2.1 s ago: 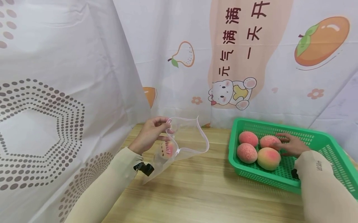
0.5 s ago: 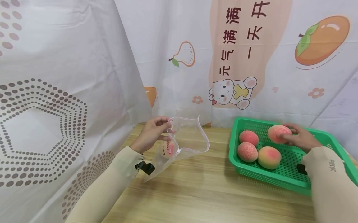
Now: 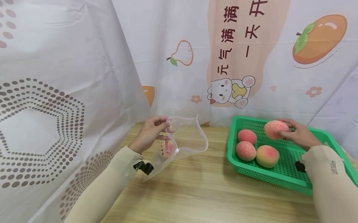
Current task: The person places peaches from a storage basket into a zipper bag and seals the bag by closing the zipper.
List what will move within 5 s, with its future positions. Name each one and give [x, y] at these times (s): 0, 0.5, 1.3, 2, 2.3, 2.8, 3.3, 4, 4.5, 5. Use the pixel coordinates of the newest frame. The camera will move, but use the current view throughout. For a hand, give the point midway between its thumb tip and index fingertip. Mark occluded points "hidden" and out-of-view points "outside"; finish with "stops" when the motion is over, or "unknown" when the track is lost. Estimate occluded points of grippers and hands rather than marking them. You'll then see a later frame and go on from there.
pink and cream peach: [276, 129] [271, 126] [257, 125] [245, 126] [240, 127] [232, 129] [225, 130] [215, 132] [209, 135] [197, 143]
right hand: [280, 127] [274, 123] [259, 122] [245, 124] [239, 125] [231, 127] [224, 128] [213, 133] [208, 136] [205, 135]

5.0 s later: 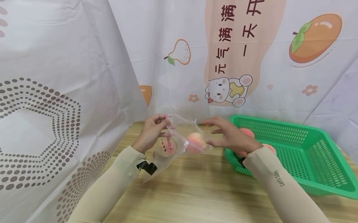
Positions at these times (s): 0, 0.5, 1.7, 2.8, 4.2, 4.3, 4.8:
pink and cream peach: [195, 142] [164, 159] stops
right hand: [203, 135] [219, 132] [246, 129] [259, 133] [270, 146] [270, 146] [268, 152]

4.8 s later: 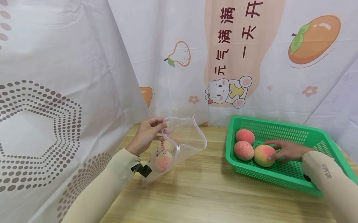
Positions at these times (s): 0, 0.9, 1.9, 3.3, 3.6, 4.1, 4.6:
yellow peach with red blush: [265, 155] [265, 152] [266, 137] [255, 131] [251, 131] [241, 130] [232, 129]
right hand: [268, 153] [267, 150] [266, 135] [255, 129] [251, 128] [242, 128] [232, 127]

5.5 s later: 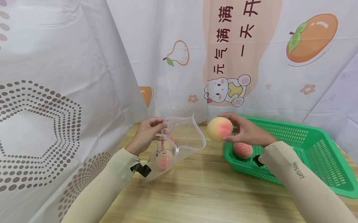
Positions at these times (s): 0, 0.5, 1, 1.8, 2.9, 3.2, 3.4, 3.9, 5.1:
yellow peach with red blush: [220, 129] [214, 131] [207, 133] [184, 150] [178, 153] [177, 153] [177, 153] [177, 157] [176, 157]
left hand: [165, 124] [167, 124] [167, 124] [164, 120] [159, 118] [156, 115] [159, 118] [167, 124] [169, 129]
right hand: [220, 128] [214, 130] [206, 134] [206, 131] [239, 133] [243, 134] [245, 134] [246, 135] [248, 138]

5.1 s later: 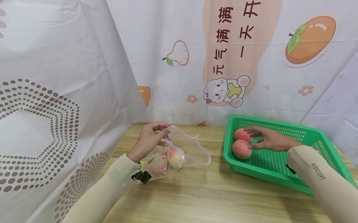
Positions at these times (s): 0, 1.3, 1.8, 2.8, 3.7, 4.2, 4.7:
speckled pink peach: [242, 149] [242, 149] [241, 149] [242, 150] [255, 138] stops
right hand: [247, 139] [245, 144] [242, 146] [244, 149] [256, 137] stops

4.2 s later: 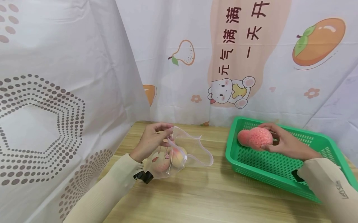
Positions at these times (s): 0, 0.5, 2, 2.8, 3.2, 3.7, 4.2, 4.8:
speckled pink peach: [260, 139] [260, 137] [258, 137] [254, 138] [252, 138] [249, 139] [246, 141] [241, 144]
right hand: [260, 138] [261, 136] [258, 136] [255, 137] [253, 138] [250, 140] [247, 141] [241, 144]

